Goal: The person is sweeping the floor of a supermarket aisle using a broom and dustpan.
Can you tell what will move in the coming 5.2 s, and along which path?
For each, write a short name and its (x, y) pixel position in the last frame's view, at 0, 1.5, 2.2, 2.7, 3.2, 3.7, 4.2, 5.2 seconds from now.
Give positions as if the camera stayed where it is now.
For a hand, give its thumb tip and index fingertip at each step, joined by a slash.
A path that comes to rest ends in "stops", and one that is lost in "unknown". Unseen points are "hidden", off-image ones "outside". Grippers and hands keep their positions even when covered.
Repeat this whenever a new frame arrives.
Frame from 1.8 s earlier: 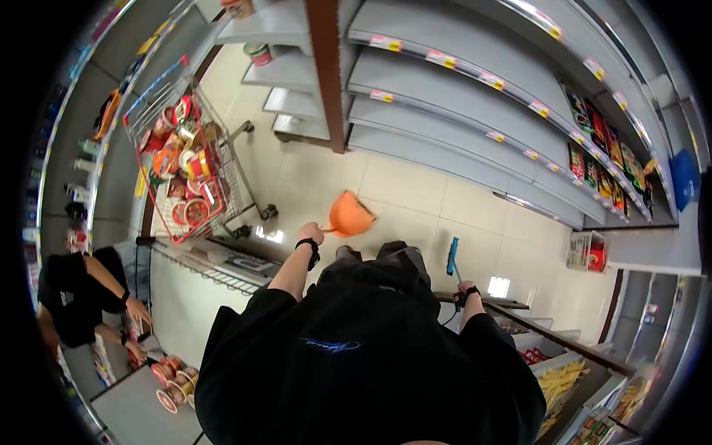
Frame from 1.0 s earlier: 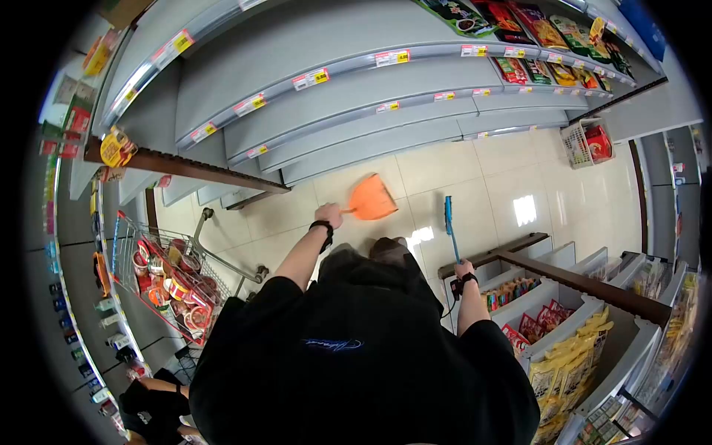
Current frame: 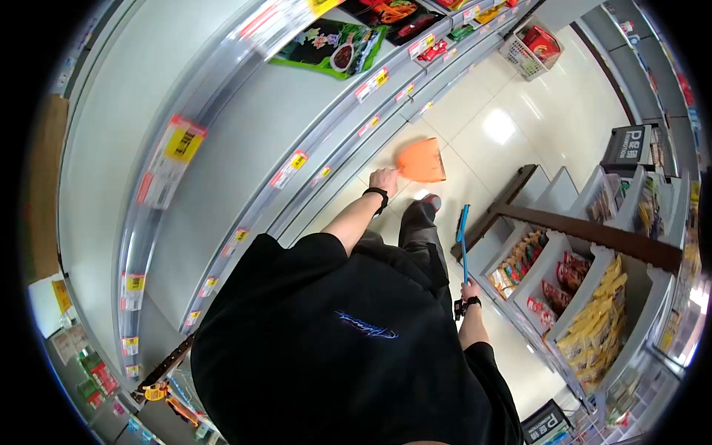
orange long-handled dustpan: (421, 161) (531, 73) (529, 59) (525, 57) (526, 57) (526, 56) (522, 56) (515, 56)
blue broom: (463, 231) (543, 123) (544, 93) (545, 81) (524, 74) (540, 73) (512, 80) (516, 77)
left hand: (395, 178)/(394, 178) (516, 75)/(514, 76) (526, 66)/(523, 66) (525, 63)/(523, 66) (527, 63)/(525, 66) (528, 62)/(526, 64) (526, 64)/(524, 66) (522, 64)/(520, 67)
right hand: (462, 284)/(467, 277) (554, 157)/(553, 157) (564, 118)/(560, 118) (561, 106)/(558, 106) (556, 103)/(549, 100) (565, 106)/(561, 102) (547, 111)/(541, 105) (552, 110)/(547, 106)

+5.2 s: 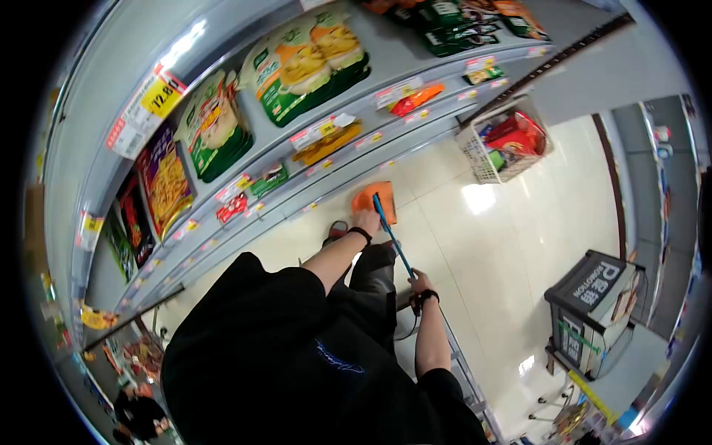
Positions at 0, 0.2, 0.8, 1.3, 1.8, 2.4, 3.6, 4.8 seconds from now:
orange long-handled dustpan: (373, 202) (374, 205) (382, 210) (461, 209) (519, 238) (568, 229) (618, 225) (626, 175)
blue broom: (384, 220) (410, 231) (407, 292) (441, 280) (491, 279) (512, 277) (583, 261) (613, 220)
left hand: (373, 219)/(372, 221) (364, 218)/(362, 221) (355, 217)/(355, 215) (431, 211)/(429, 208) (488, 219)/(485, 218) (551, 203)/(547, 202) (612, 204)/(606, 201) (623, 165)/(621, 164)
right hand: (409, 280)/(412, 269) (416, 297)/(423, 285) (394, 325)/(393, 326) (430, 310)/(427, 312) (471, 308)/(468, 312) (496, 305)/(492, 306) (574, 278)/(572, 280) (612, 240)/(609, 239)

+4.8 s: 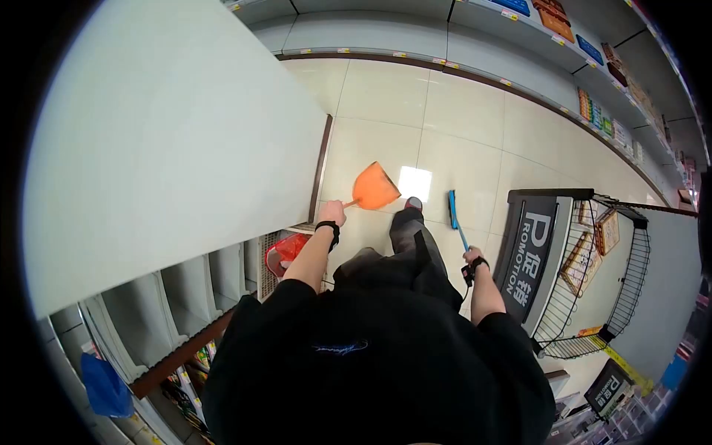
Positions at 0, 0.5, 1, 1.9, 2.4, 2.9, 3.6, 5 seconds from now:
orange long-handled dustpan: (375, 187) (370, 161) (368, 151) (366, 148) (365, 149) (364, 148) (364, 150) (347, 80)
blue broom: (455, 215) (454, 139) (388, 154) (410, 137) (392, 142) (403, 143) (408, 147) (427, 89)
left hand: (340, 210)/(338, 209) (344, 190)/(340, 190) (349, 181)/(344, 183) (348, 179)/(344, 181) (346, 181)/(342, 182) (346, 178)/(343, 180) (341, 179)/(340, 179) (325, 99)/(323, 99)
right hand: (466, 255)/(466, 252) (477, 178)/(475, 170) (419, 185)/(416, 181) (429, 172)/(430, 171) (442, 172)/(435, 165) (432, 176)/(430, 172) (456, 184)/(451, 178) (469, 119)/(465, 115)

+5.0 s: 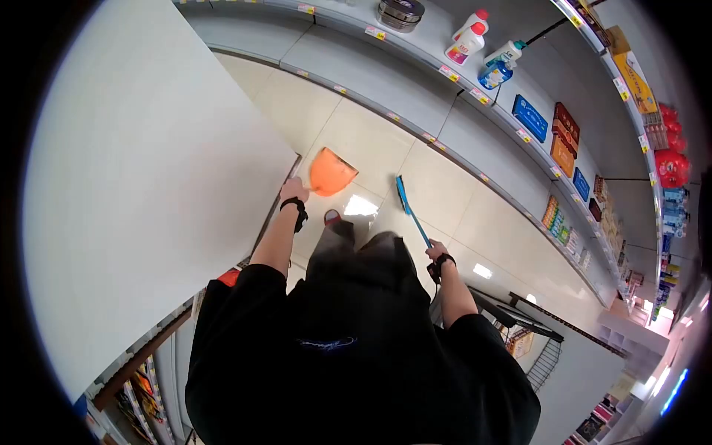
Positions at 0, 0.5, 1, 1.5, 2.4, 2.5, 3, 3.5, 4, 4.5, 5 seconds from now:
orange long-handled dustpan: (330, 172) (322, 154) (328, 125) (323, 122) (316, 130) (316, 130) (315, 134) (321, 141) (319, 80) (268, 40) (230, 35)
blue broom: (405, 201) (405, 144) (393, 104) (352, 117) (354, 112) (344, 121) (346, 130) (377, 97) (337, 64) (288, 42) (249, 34)
left hand: (301, 189)/(299, 186) (306, 171)/(301, 170) (317, 148)/(316, 150) (316, 142)/(317, 145) (315, 148)/(317, 150) (314, 147)/(316, 149) (313, 148)/(315, 151) (306, 156)/(307, 158) (301, 106)/(299, 110) (265, 62)/(265, 65) (228, 51)/(227, 53)
right hand: (431, 251)/(429, 240) (439, 182)/(435, 175) (427, 131)/(424, 127) (393, 140)/(387, 137) (396, 122)/(389, 120) (387, 131)/(380, 129) (414, 137)/(401, 133) (434, 120)/(424, 115) (387, 71)/(378, 71) (339, 43)/(333, 44) (289, 28)/(285, 31)

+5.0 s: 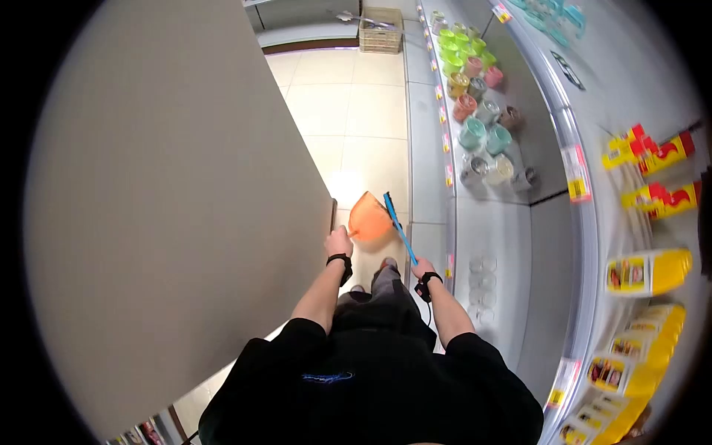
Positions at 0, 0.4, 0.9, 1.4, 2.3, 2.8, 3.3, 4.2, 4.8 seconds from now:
orange long-handled dustpan: (369, 218) (374, 161) (365, 112) (359, 69) (289, 60) (266, 66) (256, 67) stops
blue broom: (395, 218) (395, 170) (384, 119) (382, 78) (343, 53) (297, 40) (272, 46) (262, 80) (264, 63)
left hand: (347, 234)/(344, 235) (347, 178)/(346, 178) (351, 118)/(348, 116) (344, 76)/(342, 77) (280, 71)/(279, 74) (261, 75)/(262, 77) (255, 73)/(253, 75) stops
right hand: (415, 267)/(413, 259) (416, 215)/(414, 208) (411, 153)/(408, 150) (409, 104)/(407, 101) (366, 54)/(366, 55) (319, 36)/(318, 38) (293, 38)/(292, 41) (289, 52)/(285, 59) (286, 50)/(286, 53)

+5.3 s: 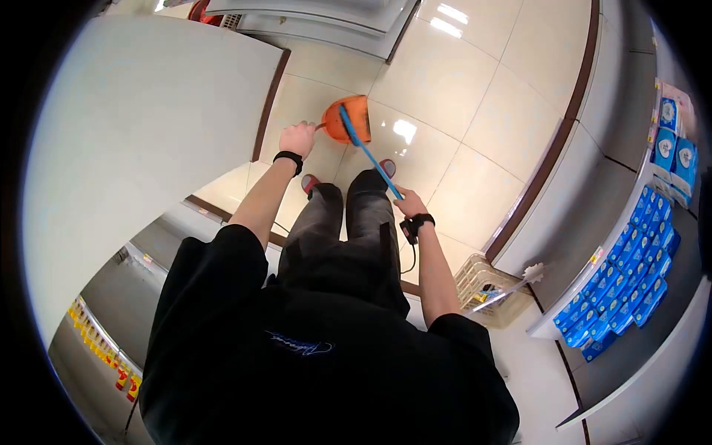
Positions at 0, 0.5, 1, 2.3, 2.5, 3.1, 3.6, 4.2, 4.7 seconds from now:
orange long-handled dustpan: (346, 120) (346, 120) (353, 122) (333, 158) (343, 158) (416, 156) (516, 147) (542, 86) (555, 46)
blue broom: (355, 135) (421, 128) (371, 137) (369, 255) (377, 251) (443, 240) (524, 223) (516, 201) (555, 146)
left hand: (309, 136)/(307, 131) (309, 132)/(307, 130) (307, 136)/(307, 132) (299, 133)/(294, 131) (304, 133)/(299, 130) (357, 120)/(345, 114) (458, 111)/(448, 103) (500, 53)/(490, 50) (515, 18)/(507, 16)
right hand: (398, 202)/(397, 185) (429, 186)/(430, 175) (404, 206)/(402, 190) (356, 294)/(355, 293) (357, 290)/(361, 286) (428, 273)/(424, 271) (493, 259)/(494, 252) (507, 239)/(502, 238) (557, 189)/(552, 186)

